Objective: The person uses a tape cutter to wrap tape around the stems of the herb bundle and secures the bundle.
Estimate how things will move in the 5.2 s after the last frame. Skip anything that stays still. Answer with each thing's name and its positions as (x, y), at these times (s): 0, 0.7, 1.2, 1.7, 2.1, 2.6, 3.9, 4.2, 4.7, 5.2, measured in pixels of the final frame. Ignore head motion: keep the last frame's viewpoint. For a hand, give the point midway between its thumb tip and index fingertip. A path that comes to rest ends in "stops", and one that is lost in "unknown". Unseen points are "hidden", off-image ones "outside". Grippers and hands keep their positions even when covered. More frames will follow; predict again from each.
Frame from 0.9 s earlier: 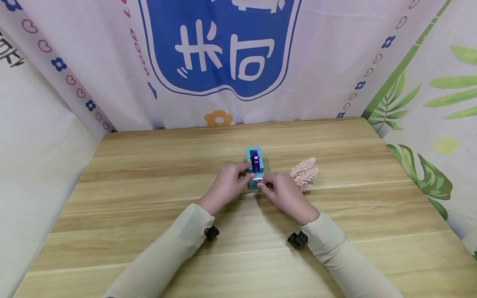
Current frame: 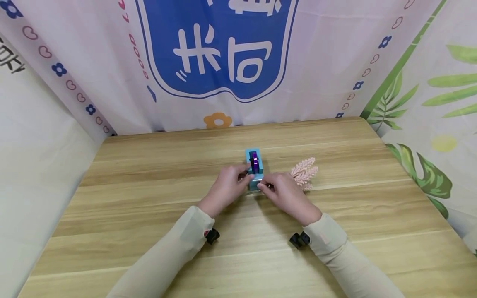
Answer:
pink flower herb bundle: (300, 176) (304, 177) (305, 177) (307, 178) (308, 179) (309, 182) (310, 188) (308, 186) (307, 183) (306, 189)
left hand: (247, 170) (248, 185) (248, 188) (250, 189) (249, 190) (249, 189) (250, 191) (249, 191) (249, 193) (248, 199)
right hand: (253, 188) (254, 185) (253, 183) (256, 187) (257, 183) (251, 188) (251, 190) (251, 191) (251, 193) (251, 199)

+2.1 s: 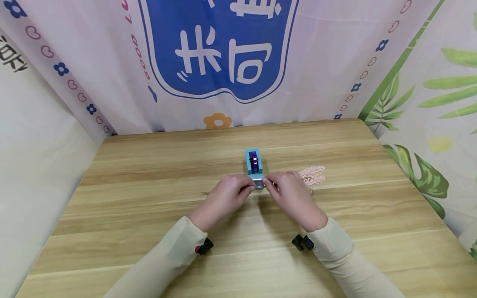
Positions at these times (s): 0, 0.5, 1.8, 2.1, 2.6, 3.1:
pink flower herb bundle: (307, 178) (308, 181) (309, 187) (307, 185) (306, 182) (305, 188)
right hand: (257, 182) (251, 187) (251, 189) (251, 190) (251, 192) (251, 198)

